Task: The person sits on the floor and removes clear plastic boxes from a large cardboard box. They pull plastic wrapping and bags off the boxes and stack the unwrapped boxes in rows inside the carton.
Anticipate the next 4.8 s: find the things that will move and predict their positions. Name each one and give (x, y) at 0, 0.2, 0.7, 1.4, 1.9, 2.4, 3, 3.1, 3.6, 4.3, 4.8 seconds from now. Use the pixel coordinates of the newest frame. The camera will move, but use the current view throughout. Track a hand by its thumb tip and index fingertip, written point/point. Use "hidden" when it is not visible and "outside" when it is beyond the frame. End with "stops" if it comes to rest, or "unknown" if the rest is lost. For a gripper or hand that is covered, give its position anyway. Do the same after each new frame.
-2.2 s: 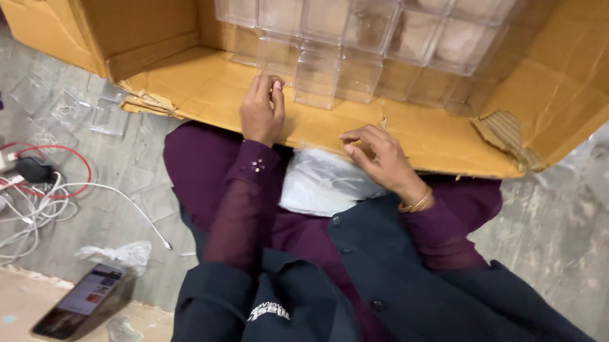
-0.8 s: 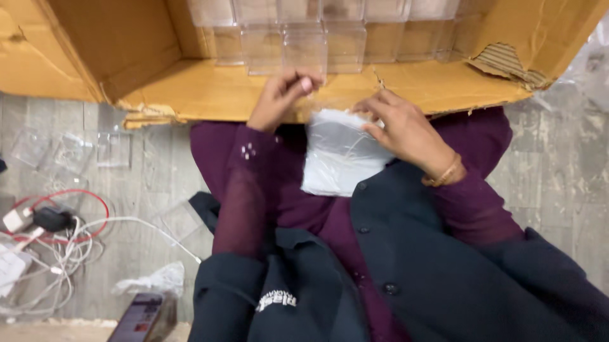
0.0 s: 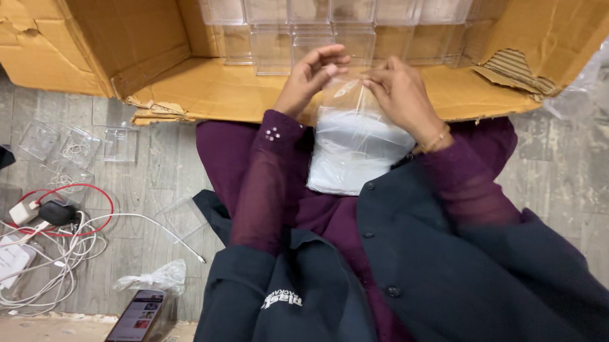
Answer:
thin clear plastic bag: (350, 106) (354, 103) (356, 84) (363, 88) (383, 107) (419, 140) (566, 93) hidden hidden hidden hidden
thin clear plastic bag: hidden hidden hidden hidden hidden hidden hidden hidden (359, 130) (364, 95) (366, 78)
clear plastic box: (312, 55) (312, 55) (312, 55) (351, 77) (387, 77) (438, 94) (572, 92) hidden hidden hidden hidden
left hand: (333, 68)/(339, 51) (341, 79)/(345, 64) (315, 61)/(308, 73) (325, 64)/(329, 73) (354, 48)/(353, 45) (375, 57)/(377, 60) (322, 57)/(331, 60) (313, 51)/(324, 54) (309, 47)/(326, 50) (346, 69)/(350, 75) (337, 44)/(327, 48)
right hand: (366, 84)/(364, 75) (359, 71)/(357, 65) (385, 34)/(382, 45) (373, 63)/(368, 66) (414, 60)/(405, 43) (480, 119)/(455, 115) (598, 87)/(607, 82) (600, 71)/outside (371, 114)/(371, 111) (379, 55)/(375, 57) (388, 33)/(385, 32)

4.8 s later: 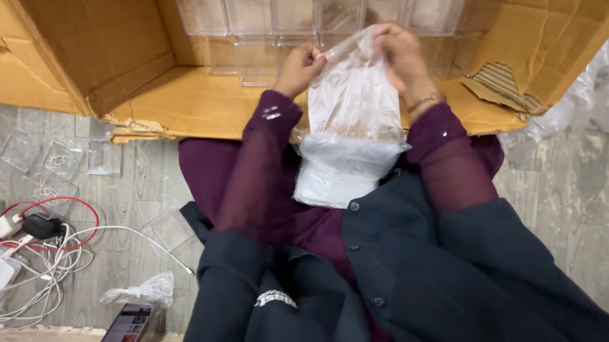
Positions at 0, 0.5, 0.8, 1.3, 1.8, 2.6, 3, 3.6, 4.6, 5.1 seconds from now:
thin clear plastic bag: (354, 90) (362, 100) (364, 81) (377, 118) (546, 140) (549, 127) (549, 127) (549, 127) hidden hidden
thin clear plastic bag: hidden hidden hidden hidden (355, 119) (344, 109) (371, 100) (353, 88) (308, 69) (301, 50)
clear plastic box: (341, 53) (350, 75) (354, 87) (379, 96) (550, 145) hidden hidden hidden hidden hidden
clear plastic box: (297, 52) (297, 52) (297, 52) (297, 52) (297, 52) (297, 52) (297, 52) (297, 52) (305, 67) (309, 69)
left hand: (326, 53)/(316, 57) (334, 54)/(336, 47) (332, 87)/(333, 88) (361, 54)/(358, 49) (337, 110)/(347, 99) (323, 80)/(323, 52) (331, 107)/(327, 58) (305, 74)/(299, 40) (278, 49)/(265, 34) (299, 44)/(290, 31)
right hand: (377, 43)/(374, 42) (382, 61)/(373, 55) (377, 71)/(369, 75) (400, 74)/(369, 74) (590, 157)/(575, 141) (355, 90)/(350, 74) (410, 53)/(416, 38) (355, 61)/(356, 56) (321, 42)/(314, 29) (341, 56)/(328, 39)

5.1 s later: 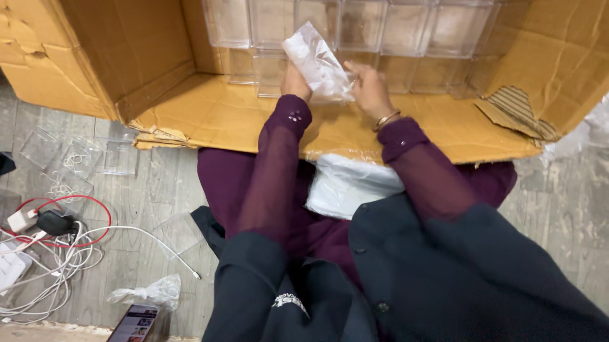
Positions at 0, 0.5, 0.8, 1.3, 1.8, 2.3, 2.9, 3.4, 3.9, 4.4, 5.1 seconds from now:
thin clear plastic bag: (319, 65) (367, 79) (393, 88) (465, 181) (518, 180) hidden hidden hidden hidden hidden hidden
clear plastic box: (325, 84) (362, 106) (393, 102) (488, 155) (520, 183) hidden hidden hidden hidden hidden hidden
clear plastic box: (271, 74) (271, 74) (271, 74) (271, 74) (271, 74) (271, 74) (275, 75) (316, 75) stops
clear plastic box: hidden hidden hidden hidden hidden hidden (360, 29) (360, 29) (361, 34) (355, 57) (347, 91)
clear plastic box: hidden hidden hidden hidden hidden hidden (406, 32) (406, 32) (405, 40) (394, 78) (394, 78)
left hand: (317, 59)/(309, 46) (336, 77)/(338, 88) (350, 70)/(347, 68) (355, 107)/(348, 104) (330, 113)/(325, 111) (330, 116)/(324, 114) (267, 51)/(237, 37) (235, 43)/(217, 35) (220, 32)/(194, 30) (265, 85)/(247, 70) (329, 64)/(336, 52)
right hand: (357, 72)/(345, 56) (382, 88)/(371, 84) (408, 90)/(403, 80) (495, 164)/(478, 137) (547, 202)/(525, 199) outside (519, 31)/(533, 11) (431, 47)/(481, 1) (447, 53)/(487, 24) (482, 46)/(499, 25) (375, 80)/(367, 73)

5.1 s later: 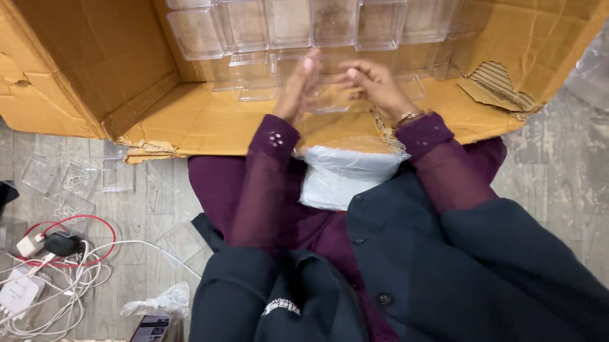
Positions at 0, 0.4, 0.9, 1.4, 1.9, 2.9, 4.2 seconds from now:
clear plastic box: (328, 84) (313, 80) (323, 93) (323, 89) (327, 90) (331, 72) (337, 67)
clear plastic box: (376, 66) (376, 66) hidden hidden hidden hidden (349, 80)
left hand: (307, 59)/(314, 46) (288, 57)/(313, 54) (304, 62)/(329, 68) (312, 67)/(332, 73) (311, 64)/(323, 68) (236, 63)/(244, 71) (273, 52)/(257, 27)
right hand: (355, 69)/(347, 64) (406, 75)/(414, 72) (338, 112)/(349, 77) (335, 126)/(339, 54) (335, 123)/(352, 52) (345, 70)/(352, 64) (349, 79)/(352, 43)

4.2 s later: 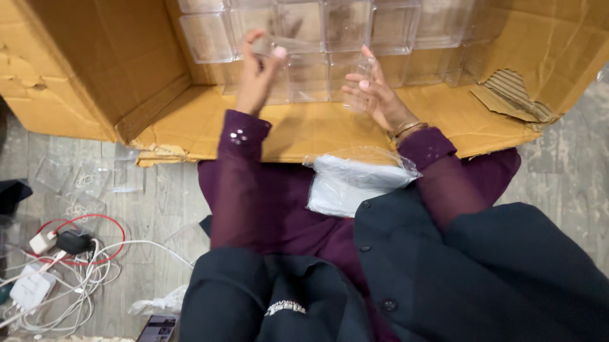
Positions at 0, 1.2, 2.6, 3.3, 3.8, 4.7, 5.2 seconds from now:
clear plastic box: (360, 85) (329, 104) (394, 77) (397, 70) stops
clear plastic box: hidden hidden hidden (490, 35) (487, 18) (358, 91) (350, 91)
left hand: (284, 57)/(269, 32) (311, 65)/(337, 80) (257, 67)/(248, 68) (256, 77)/(251, 73) (254, 76)/(237, 67) (345, 89)/(345, 64) (356, 102)/(341, 64)
right hand: (360, 85)/(364, 48) (333, 135)/(350, 65) (374, 84)/(428, 51) (480, 20)/outside (470, 23)/outside (378, 88)/(374, 60) (370, 95)/(373, 69)

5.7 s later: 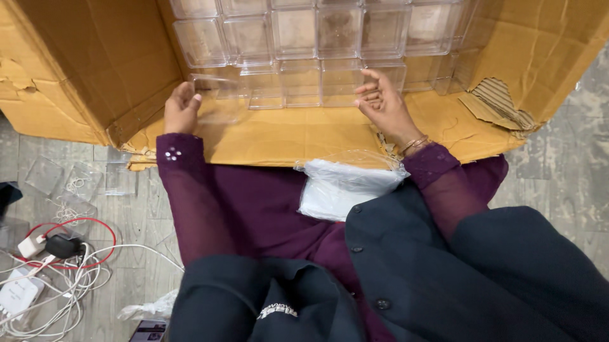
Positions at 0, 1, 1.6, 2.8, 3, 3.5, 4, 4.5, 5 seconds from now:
clear plastic box: (455, 72) (467, 73) (353, 94) (350, 105) (347, 105) (347, 105) (346, 105) (429, 86) (428, 81)
left hand: (206, 85)/(193, 67) (207, 71)/(176, 61) (341, 68)/(351, 56) (336, 74)/(349, 85) (338, 76)/(351, 86) (338, 75)/(353, 86) (338, 72)/(360, 86) (349, 95)/(340, 87) (349, 100)/(340, 87)
right hand: (356, 103)/(362, 72) (462, 68)/(507, 36) (374, 78)/(374, 60) (349, 136)/(370, 69) (350, 136)/(368, 71) (348, 138)/(365, 72) (344, 136)/(365, 70) (410, 84)/(447, 70) (409, 71)/(466, 55)

